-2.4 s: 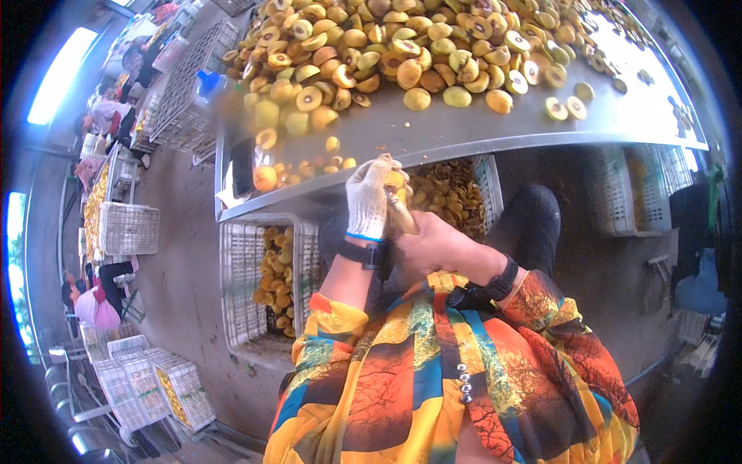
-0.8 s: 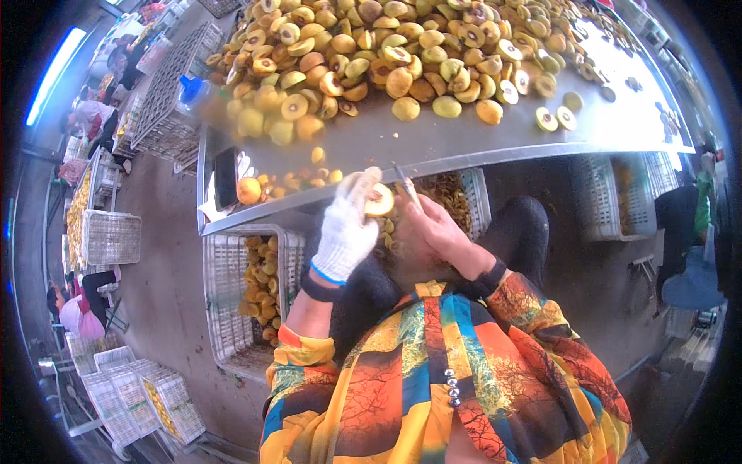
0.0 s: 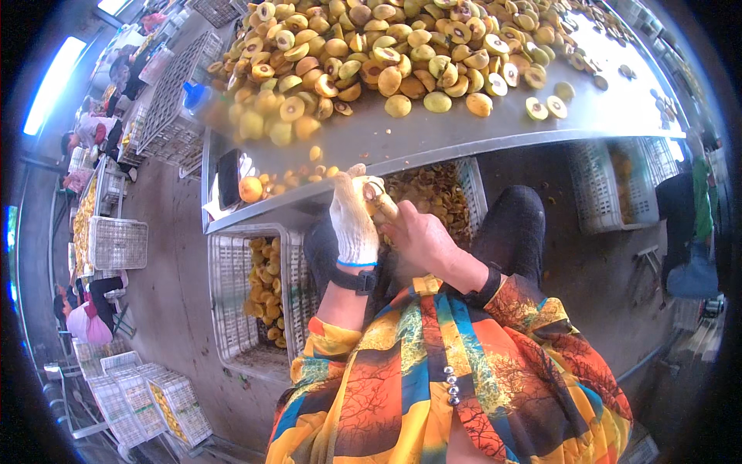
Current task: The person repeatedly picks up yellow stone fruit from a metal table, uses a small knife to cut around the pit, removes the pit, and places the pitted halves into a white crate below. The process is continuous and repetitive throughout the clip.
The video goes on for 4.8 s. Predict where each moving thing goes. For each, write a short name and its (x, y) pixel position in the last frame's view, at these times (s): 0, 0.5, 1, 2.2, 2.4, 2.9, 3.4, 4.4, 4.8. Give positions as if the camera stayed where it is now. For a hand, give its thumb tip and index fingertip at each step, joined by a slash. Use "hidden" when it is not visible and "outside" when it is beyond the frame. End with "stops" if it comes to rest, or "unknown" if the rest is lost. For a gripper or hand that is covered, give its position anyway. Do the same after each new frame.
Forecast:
small pitting knife with wooden handle: (385, 204) (386, 216) (384, 223) (400, 213) (375, 190) (383, 205) (385, 202) (377, 211) (371, 209)
yellow peach half: hidden hidden hidden hidden (320, 164) (365, 190) (369, 187) (373, 187) (355, 184)
left hand: (335, 175)/(364, 170) (361, 170)/(381, 179) (360, 169)/(379, 179) (300, 129)/(294, 132) (290, 144)/(330, 153) (329, 155)/(368, 170) (333, 158)/(368, 168) (354, 158)/(369, 165) (332, 152)/(363, 164)
right hand: (384, 228)/(403, 218) (388, 239)/(403, 229) (383, 247)/(388, 244) (401, 231)/(412, 221) (380, 213)/(393, 203) (401, 231)/(407, 218) (398, 228)/(406, 217) (379, 232)/(380, 226) (378, 226)/(386, 212)

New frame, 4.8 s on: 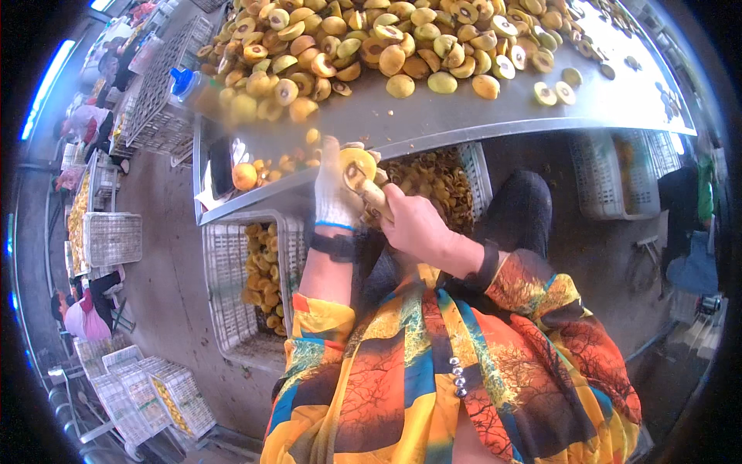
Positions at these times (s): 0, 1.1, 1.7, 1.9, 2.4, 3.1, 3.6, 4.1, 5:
small pitting knife with wooden handle: (373, 195) (379, 190) (372, 204) (373, 207) (391, 224) (412, 135) (386, 158) (377, 195) (378, 197)
yellow peach half: (356, 168) (362, 172) (366, 177) (367, 179) hidden hidden hidden hidden hidden
yellow peach half: hidden hidden hidden hidden hidden (342, 128) (365, 170) (360, 175) (349, 177)
left hand: (330, 134)/(365, 146) (319, 155)/(347, 149) (341, 149)/(360, 155) (348, 146)/(368, 156) (241, 175)/(234, 174) (341, 149)/(340, 108) (334, 149)/(356, 147) (328, 159)/(349, 149) (284, 148)/(355, 145)
right hand: (381, 213)/(389, 198) (376, 212)/(394, 206) (369, 229)/(377, 231) (373, 237)/(380, 237) (407, 235)/(398, 221) (400, 153)/(398, 145) (376, 178)/(389, 162) (379, 218)/(397, 209) (380, 230)/(377, 227)

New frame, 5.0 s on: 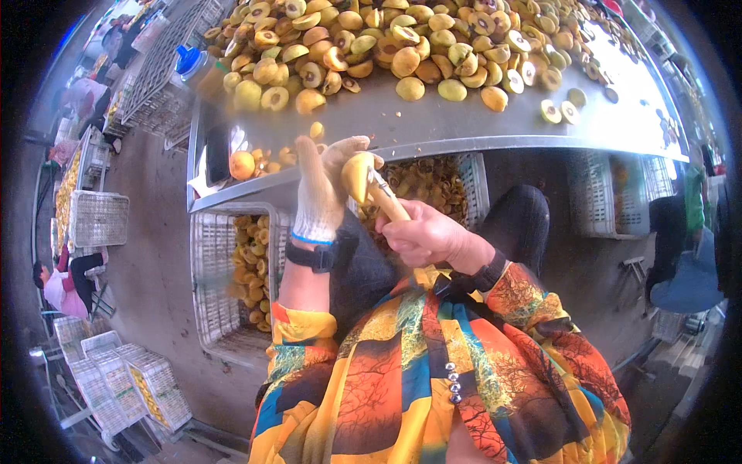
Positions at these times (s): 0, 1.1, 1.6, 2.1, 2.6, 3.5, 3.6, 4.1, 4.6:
small pitting knife with wooden handle: (386, 198) (377, 207) (376, 217) (360, 212) (398, 220) (381, 187) (383, 190) (389, 202) (421, 158)
yellow peach half: (358, 175) (371, 175) (371, 185) (334, 175) hidden hidden hidden hidden hidden
yellow peach half: hidden hidden hidden hidden hidden (343, 159) (353, 172) (376, 181) (389, 178)
left hand: (295, 139)/(366, 143) (340, 146)/(368, 154) (352, 152)/(374, 173) (310, 145)/(341, 158) (225, 201)/(217, 197) (305, 142)/(337, 137) (319, 152)/(346, 149) (355, 158)/(372, 162) (328, 144)/(383, 148)
right hand: (386, 232)/(382, 229) (375, 238)/(373, 228) (371, 247)/(378, 244) (349, 248)/(353, 246) (406, 239)/(412, 231) (386, 210)/(398, 200) (385, 214)/(398, 202) (398, 232)/(406, 219) (401, 177)/(404, 163)

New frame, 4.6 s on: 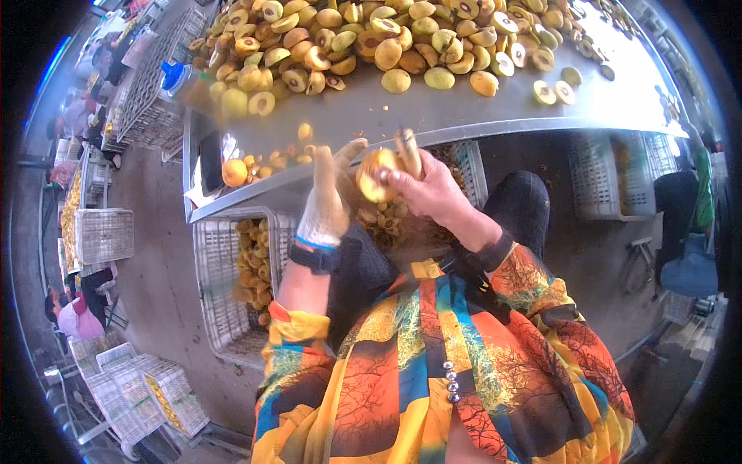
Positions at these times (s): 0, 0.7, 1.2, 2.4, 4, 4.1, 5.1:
small pitting knife with wooden handle: (408, 152) (379, 189) (374, 204) (401, 214) (392, 209) (392, 207) (389, 218)
yellow peach half: hidden hidden hidden hidden (388, 184) (385, 180) (272, 207)
left hand: (308, 148)/(368, 145) (334, 160)/(350, 149) (348, 153)/(357, 146) (325, 53)/(306, 61) (380, 164)/(386, 162) (375, 162)/(382, 159) (251, 189)/(269, 187)
right hand: (387, 174)/(392, 159) (382, 215)/(396, 205) (377, 225)/(379, 222) (411, 230)/(419, 217) (398, 228)/(408, 218) (394, 224)/(407, 216) (392, 245)/(386, 244)

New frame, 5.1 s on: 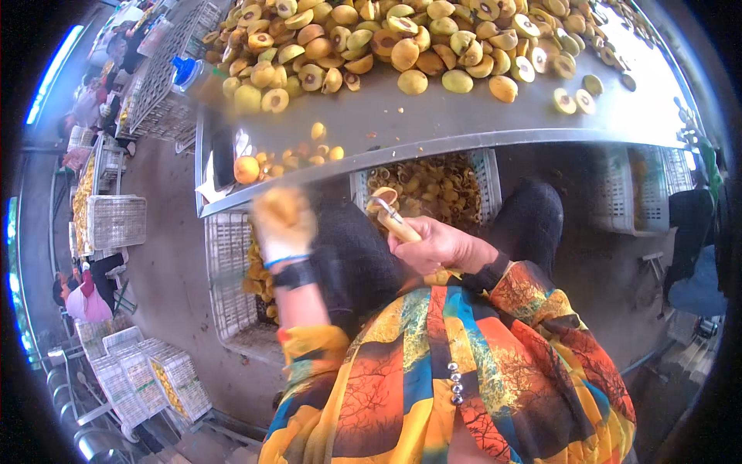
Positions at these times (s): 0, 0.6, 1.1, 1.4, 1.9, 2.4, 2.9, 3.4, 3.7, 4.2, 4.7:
small pitting knife with wooden handle: (399, 226) (425, 213) (414, 151) (406, 172) (404, 198) (397, 221) (397, 226) (409, 238) (395, 228) (416, 157) (413, 171)
yellow peach half: (332, 80) (358, 120) (386, 167) (383, 195) (380, 184) (389, 194) (390, 198) (259, 229) hidden hidden hidden
yellow peach half: (275, 101) (275, 101) (275, 101) (275, 101) (275, 101) (275, 101) (275, 101) (275, 101) (276, 97) (334, 116) (393, 194)
left hand: (261, 190)/(280, 188) (349, 80)/(331, 77) (390, 192)/(388, 159) (365, 172)/(394, 175) (362, 175)/(372, 162) (375, 168)/(392, 174) (381, 168)/(400, 179) (254, 200)/(252, 200) (289, 109)/(274, 101) (347, 135)/(330, 129) (370, 161)/(401, 167)
right hand: (400, 254)/(394, 252) (430, 234)/(441, 223) (402, 168)/(396, 164) (393, 196)/(395, 180) (408, 224)/(422, 213) (404, 244)/(412, 231) (398, 253)/(401, 251) (420, 248)/(424, 239) (408, 245)/(412, 230) (401, 177)/(415, 154) (404, 191)/(423, 182)

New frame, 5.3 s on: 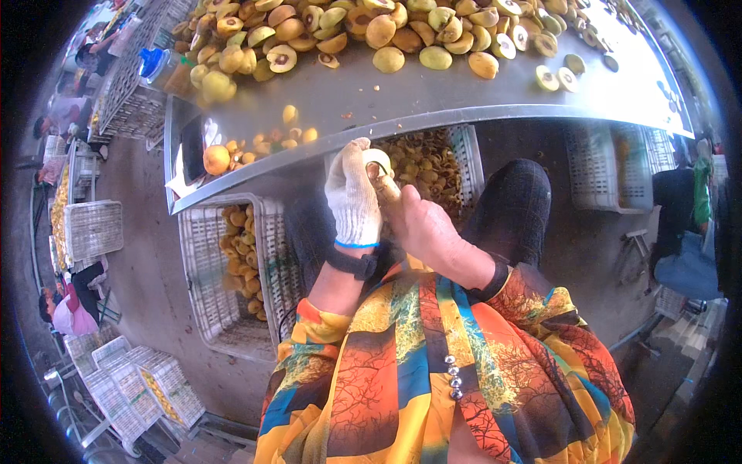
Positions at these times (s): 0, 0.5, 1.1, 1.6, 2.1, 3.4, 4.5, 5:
small pitting knife with wooden handle: (386, 188) (383, 204) (390, 197) (394, 192) (381, 175) (364, 200) hidden (409, 181)
yellow peach half: hidden hidden hidden hidden (288, 146) (356, 170) hidden hidden
left hand: (348, 148)/(364, 147) (360, 146)/(379, 158) (197, 227)/(190, 229) (239, 85)/(219, 72) (247, 133)/(299, 123) (335, 147)/(348, 151) (203, 180)/(188, 178) (302, 63)/(288, 56)
right hand: (391, 217)/(406, 208) (383, 225)/(392, 234) (403, 224)/(398, 212) (398, 214)/(399, 192) (382, 198)/(394, 185) (368, 223)/(377, 215) (400, 224)/(396, 204) (412, 203)/(421, 191)

